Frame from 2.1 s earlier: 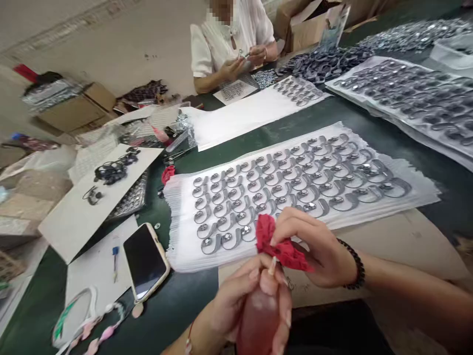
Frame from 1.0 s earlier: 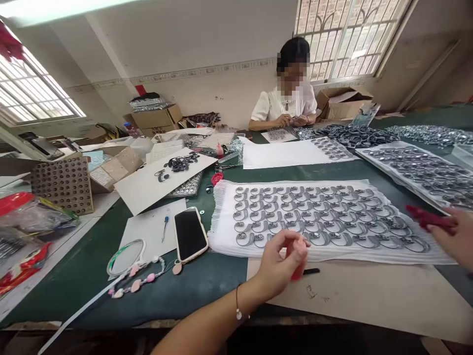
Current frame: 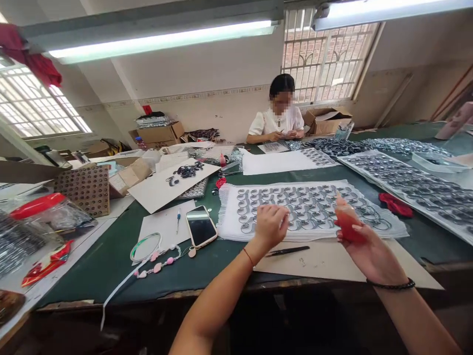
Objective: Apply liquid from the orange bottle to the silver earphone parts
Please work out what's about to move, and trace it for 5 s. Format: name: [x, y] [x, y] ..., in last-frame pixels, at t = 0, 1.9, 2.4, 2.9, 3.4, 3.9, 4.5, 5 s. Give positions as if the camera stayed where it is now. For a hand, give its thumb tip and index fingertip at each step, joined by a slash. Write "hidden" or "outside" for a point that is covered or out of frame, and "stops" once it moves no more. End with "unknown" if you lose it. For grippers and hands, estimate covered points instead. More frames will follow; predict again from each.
orange squeeze bottle: [350, 224] hidden hidden [336, 202] [282, 231] [279, 231] [298, 205] [315, 190]
dark metal tweezers: [288, 250] [225, 202] [237, 211] [274, 245] [280, 248] [278, 248] [277, 248] [238, 223]
stack of white sheets with silver earphone parts: [307, 209] [289, 212] [315, 211] stops
left hand: [293, 219]/[289, 211] [228, 209]/[224, 208] [241, 220]/[238, 220] [272, 248]/[266, 247] [274, 251]/[268, 248] [272, 252]/[266, 249] [274, 249]/[267, 247] [242, 234]/[249, 236]

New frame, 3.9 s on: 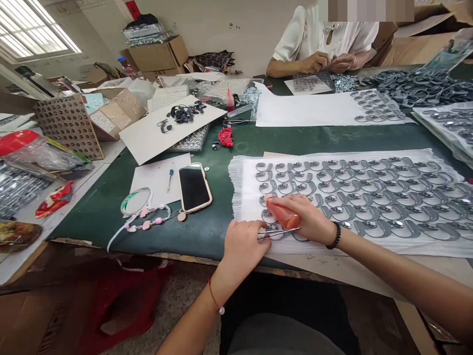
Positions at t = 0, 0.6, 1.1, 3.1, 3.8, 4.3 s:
orange squeeze bottle: [284, 214] [324, 190] [379, 182] [440, 196] outside [462, 342]
dark metal tweezers: [276, 233] [276, 234] [226, 206] [234, 227] [251, 244] [267, 258]
stack of white sheets with silver earphone parts: [347, 200] [347, 200] [347, 200] [325, 228] [339, 228] [350, 228]
left hand: [269, 234]/[262, 228] [272, 233]/[264, 226] [229, 220]/[240, 221] [239, 237]/[235, 233] unknown
right hand: [288, 217]/[270, 203] [309, 201]/[312, 174] [382, 192]/[349, 166] [410, 191]/[432, 176] [455, 278]/outside [452, 329]/[458, 317]

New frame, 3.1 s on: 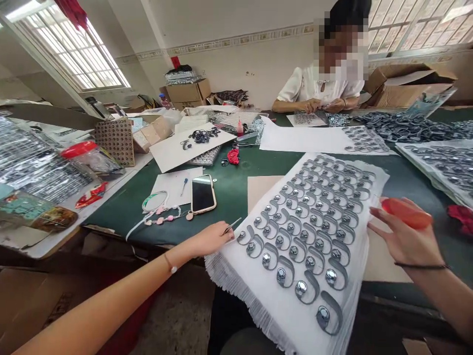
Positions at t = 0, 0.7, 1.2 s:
orange squeeze bottle: [405, 212] [465, 299] [435, 353]
dark metal tweezers: [232, 226] [243, 239] [252, 250]
stack of white sheets with silver earphone parts: [307, 232] [316, 231] [324, 230]
right hand: [380, 207]/[401, 196] [411, 279]/[467, 276] [418, 332]/[438, 334]

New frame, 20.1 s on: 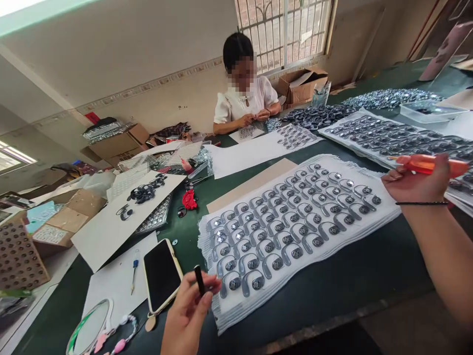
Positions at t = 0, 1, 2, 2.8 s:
orange squeeze bottle: [432, 165] [273, 223] [278, 269] [277, 286]
dark metal tweezers: [200, 282] [253, 294] [262, 298] [262, 296]
left hand: [209, 293]/[212, 283] [263, 332]/[265, 331] [271, 345]/[276, 339] [272, 340]/[276, 334]
right hand: [445, 158]/[409, 163] [265, 225]/[263, 232] [267, 291]/[262, 268] [262, 308]/[262, 278]

